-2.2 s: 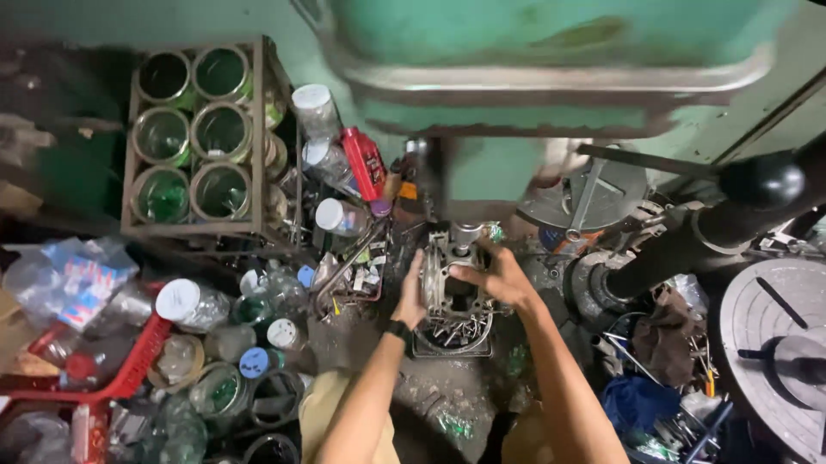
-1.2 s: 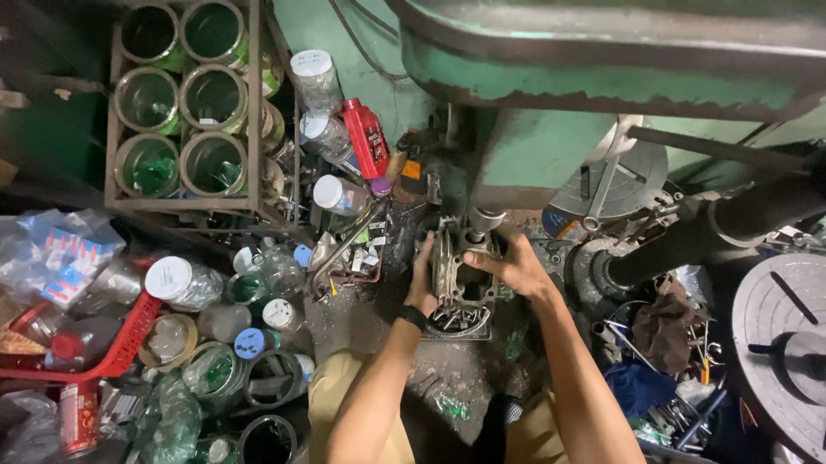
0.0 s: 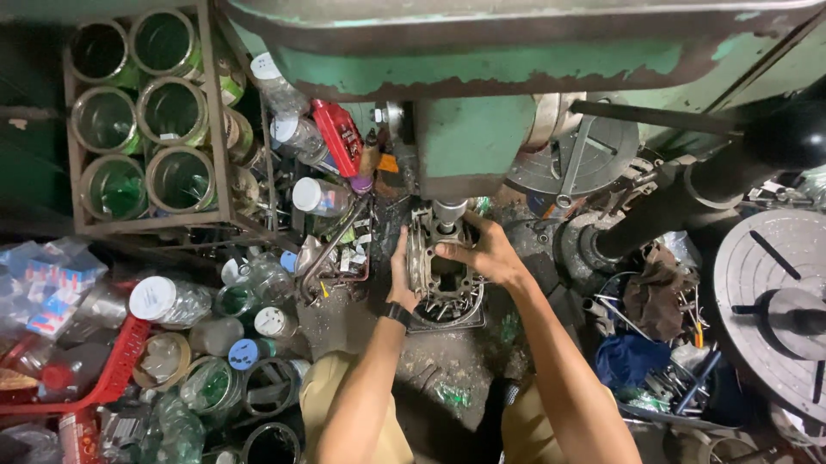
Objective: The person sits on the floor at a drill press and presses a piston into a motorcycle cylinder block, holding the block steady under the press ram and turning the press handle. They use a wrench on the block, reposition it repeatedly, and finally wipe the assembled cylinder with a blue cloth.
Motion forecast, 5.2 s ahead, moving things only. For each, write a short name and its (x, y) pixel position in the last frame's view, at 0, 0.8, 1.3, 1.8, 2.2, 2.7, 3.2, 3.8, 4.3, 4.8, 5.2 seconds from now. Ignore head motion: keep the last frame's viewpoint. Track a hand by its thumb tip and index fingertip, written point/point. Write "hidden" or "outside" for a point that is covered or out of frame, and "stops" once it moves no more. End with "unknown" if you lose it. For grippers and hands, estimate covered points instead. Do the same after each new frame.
left hand: (404, 228)/(429, 230) (402, 230)/(420, 245) (400, 229)/(430, 225) (400, 230)/(427, 232) (399, 227)/(424, 227) (396, 231)/(418, 232) (396, 232)/(414, 237) (395, 232)/(415, 230) stops

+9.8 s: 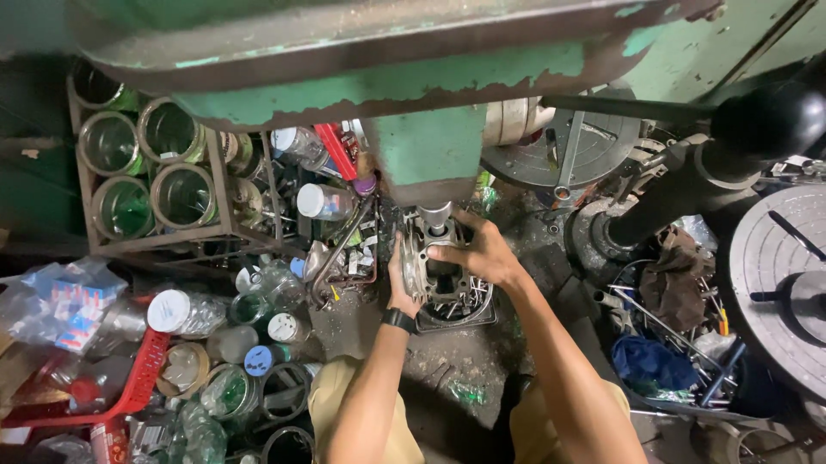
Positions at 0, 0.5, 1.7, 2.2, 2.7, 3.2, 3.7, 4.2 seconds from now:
right hand: (431, 254)/(449, 208) (432, 251)/(442, 213) (432, 253)/(452, 207) (431, 253)/(436, 219) (433, 252)/(438, 225) (432, 251)/(438, 218) stops

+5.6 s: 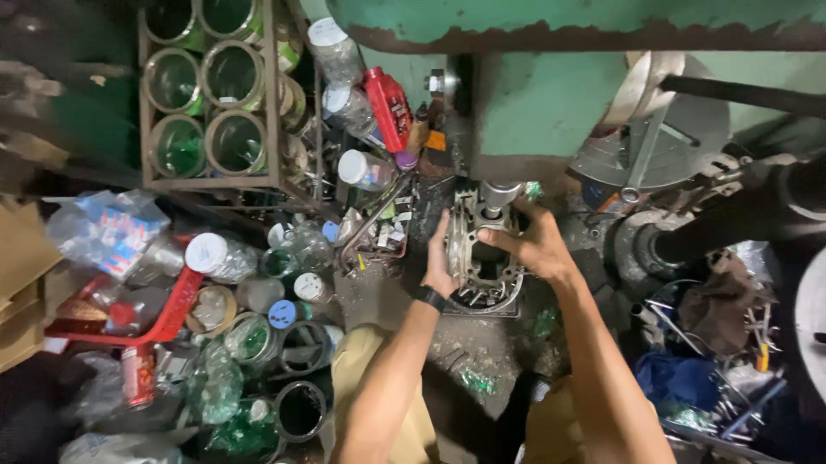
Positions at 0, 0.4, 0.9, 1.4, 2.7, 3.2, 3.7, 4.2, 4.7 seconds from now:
silver metal cylinder block: (481, 246) (483, 242) (478, 243) (472, 239) (477, 247) (483, 247) (483, 248) (492, 250) (498, 244)
left hand: (444, 213)/(473, 216) (447, 210)/(474, 215) (444, 210)/(463, 213) (438, 215)/(461, 205) (441, 214)/(461, 215) (446, 214)/(472, 213) (441, 179)/(435, 174) (578, 145)/(587, 127) (573, 149)/(578, 140)
right hand: (482, 237)/(490, 206) (482, 234)/(492, 205) (481, 233)/(489, 204) (480, 235)/(501, 190) (481, 239)/(492, 199) (485, 240)/(494, 209) (485, 246)/(505, 194) (491, 246)/(500, 196) (499, 239)/(509, 189)

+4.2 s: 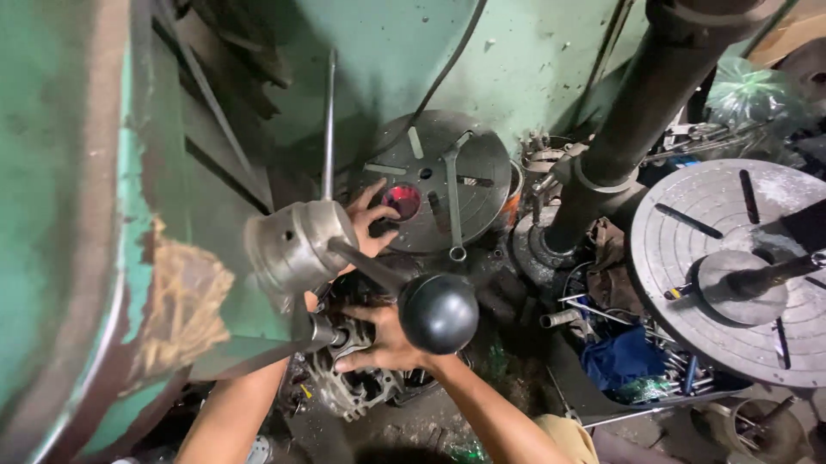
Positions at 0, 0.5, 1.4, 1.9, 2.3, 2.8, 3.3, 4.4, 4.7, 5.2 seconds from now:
silver metal cylinder block: (351, 371) (348, 368) (351, 355) (347, 352) stops
left hand: (392, 230)/(390, 214) (399, 228)/(397, 220) (262, 340)/(291, 314) (306, 332)/(341, 314) (309, 332)/(337, 318) (307, 333)/(334, 319) (311, 333)/(336, 318) (313, 334)/(342, 321) (309, 336)/(342, 323) (306, 336)/(335, 323)
right hand: (339, 376)/(344, 310) (339, 369)/(343, 304) (342, 356)/(353, 297) (328, 358)/(330, 323) stops

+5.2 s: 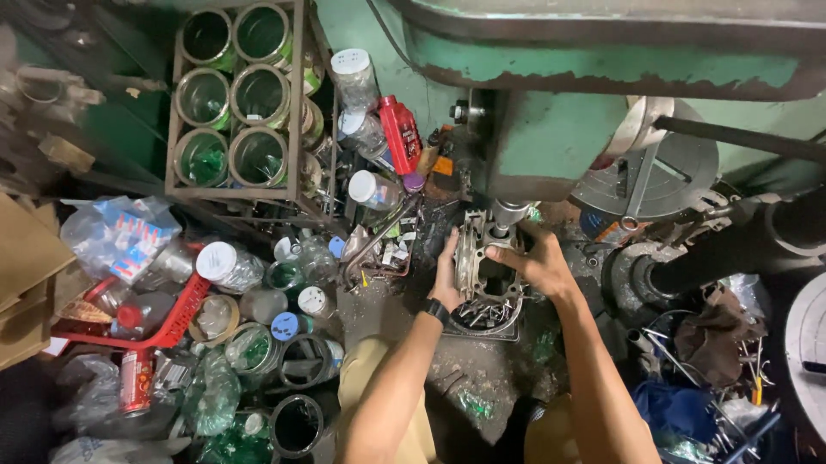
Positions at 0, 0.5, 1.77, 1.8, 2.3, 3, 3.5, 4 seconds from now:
silver metal cylinder block: (488, 260) (486, 263) (488, 254) (489, 253) (487, 254) (499, 239) (501, 239) (493, 237)
long steel wrench: (643, 180) (643, 180) (643, 180) (643, 180) (643, 180) (642, 168) (568, 271) (531, 274)
left hand: (453, 229)/(479, 233) (453, 231)/(481, 233) (457, 59)/(468, 41) (454, 58)/(465, 43) (446, 223)/(463, 226) (456, 221)/(479, 218) stops
right hand: (490, 253)/(499, 226) (489, 254)/(497, 227) (489, 247)/(510, 210) (490, 248)/(510, 210) (494, 246)/(510, 209) (615, 209)/(637, 205) (584, 325)/(566, 327) (556, 319)/(540, 329)

